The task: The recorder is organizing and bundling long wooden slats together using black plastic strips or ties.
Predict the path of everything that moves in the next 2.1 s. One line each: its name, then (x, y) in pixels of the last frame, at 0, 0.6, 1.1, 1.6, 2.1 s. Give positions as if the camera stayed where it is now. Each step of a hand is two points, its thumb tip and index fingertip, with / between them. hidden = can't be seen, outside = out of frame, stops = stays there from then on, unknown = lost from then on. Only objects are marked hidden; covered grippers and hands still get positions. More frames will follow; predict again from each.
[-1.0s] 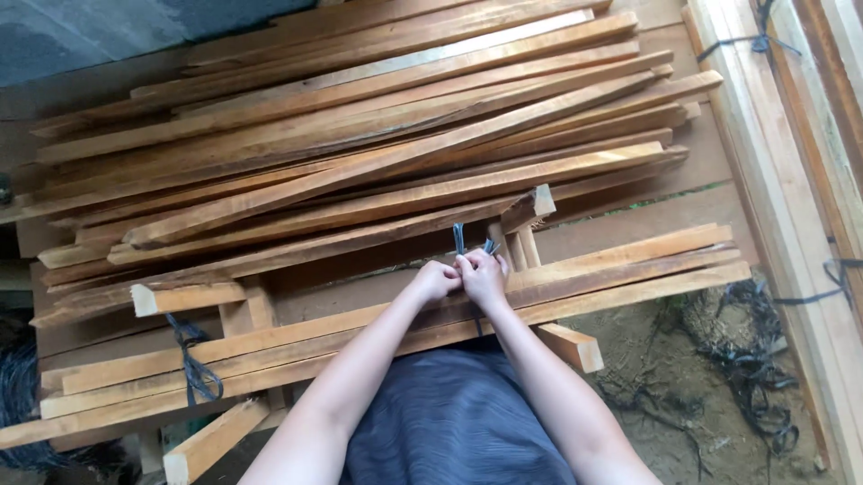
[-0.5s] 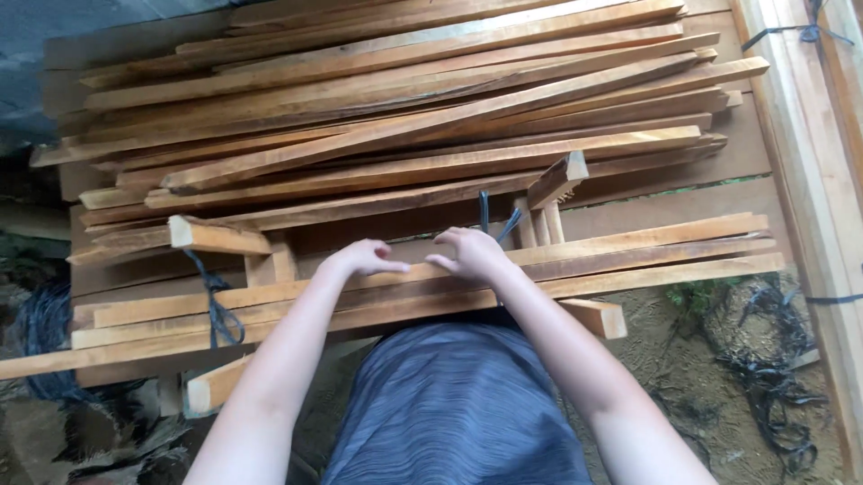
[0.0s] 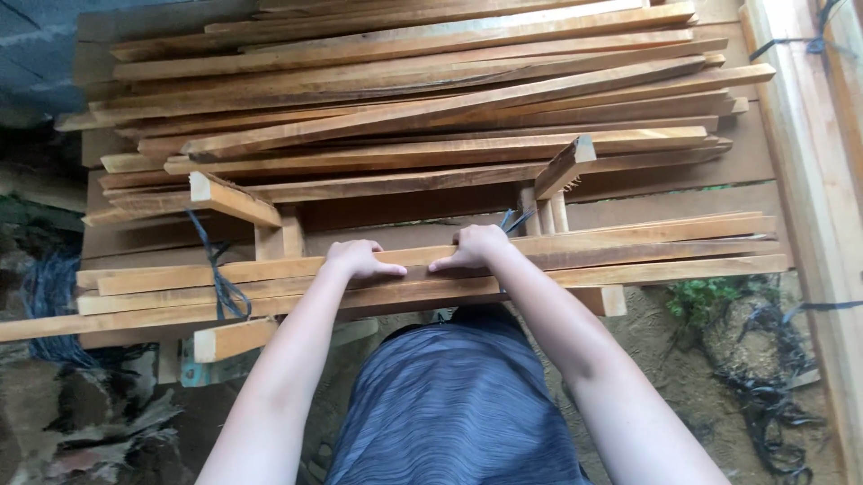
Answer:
left hand: (406, 273)/(384, 259) (398, 303)/(383, 261) (382, 298)/(382, 268) (400, 303)/(387, 267) (363, 280)/(345, 257)
right hand: (430, 271)/(458, 252) (463, 294)/(473, 256) (472, 295)/(477, 262) (463, 299)/(475, 262) (421, 269)/(428, 256)

